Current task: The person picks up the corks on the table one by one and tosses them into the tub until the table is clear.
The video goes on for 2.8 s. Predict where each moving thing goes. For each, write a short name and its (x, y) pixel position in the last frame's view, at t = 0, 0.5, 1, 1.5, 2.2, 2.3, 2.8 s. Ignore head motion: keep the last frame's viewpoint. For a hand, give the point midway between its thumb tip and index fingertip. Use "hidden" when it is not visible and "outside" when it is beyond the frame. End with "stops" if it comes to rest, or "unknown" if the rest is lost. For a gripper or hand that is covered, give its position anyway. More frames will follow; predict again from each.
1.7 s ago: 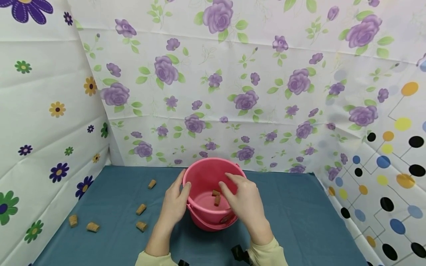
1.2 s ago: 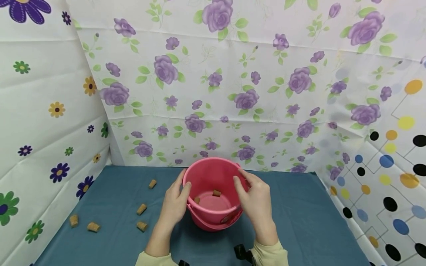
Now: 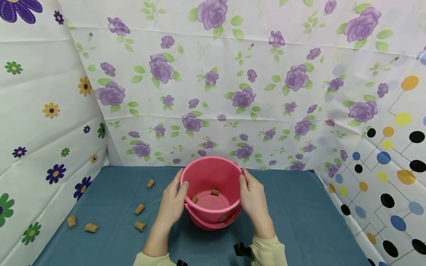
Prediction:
left hand: (184, 174) (184, 174) (184, 173) (184, 173) (150, 187) (136, 192) (87, 209)

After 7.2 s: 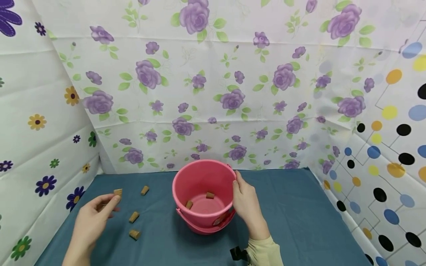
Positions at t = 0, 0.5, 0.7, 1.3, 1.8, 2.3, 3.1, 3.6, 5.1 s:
small brown cork: (118, 194) (146, 188) (153, 187) (177, 181) (183, 181) (184, 182) (203, 212) (198, 202) (198, 202)
left hand: (120, 193) (148, 187) (154, 185) (176, 181) (182, 182) (183, 182) (185, 182) (184, 182) (178, 180)

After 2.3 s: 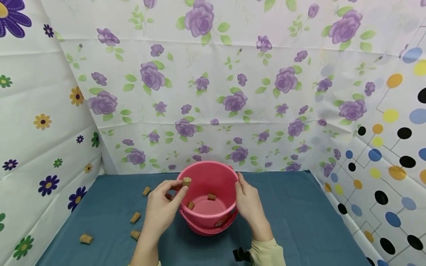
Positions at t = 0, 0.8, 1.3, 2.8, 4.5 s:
small brown cork: (186, 183) (206, 213) (201, 203) stops
left hand: (185, 183) (188, 183) (186, 183) (181, 180) (113, 205)

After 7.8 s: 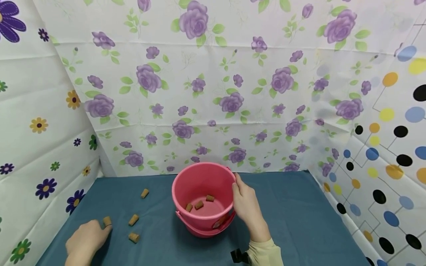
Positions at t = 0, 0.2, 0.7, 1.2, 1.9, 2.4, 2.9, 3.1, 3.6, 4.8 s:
small brown cork: hidden (109, 220) (115, 217) (117, 218) (117, 213) (126, 199) (151, 186) (162, 184) (176, 183) (192, 186)

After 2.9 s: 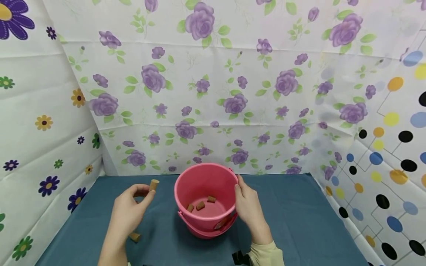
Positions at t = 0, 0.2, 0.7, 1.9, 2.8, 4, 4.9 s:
small brown cork: (154, 185) (165, 184) (179, 183) (194, 187) (215, 203) hidden hidden
left hand: (153, 188) (163, 186) (178, 185) (192, 189) (209, 196) (207, 194) (197, 188)

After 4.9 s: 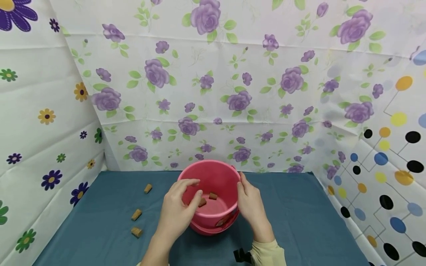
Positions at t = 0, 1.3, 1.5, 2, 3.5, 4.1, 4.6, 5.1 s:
left hand: (200, 186) (155, 186) (149, 186) (139, 192) (137, 213) (136, 215) stops

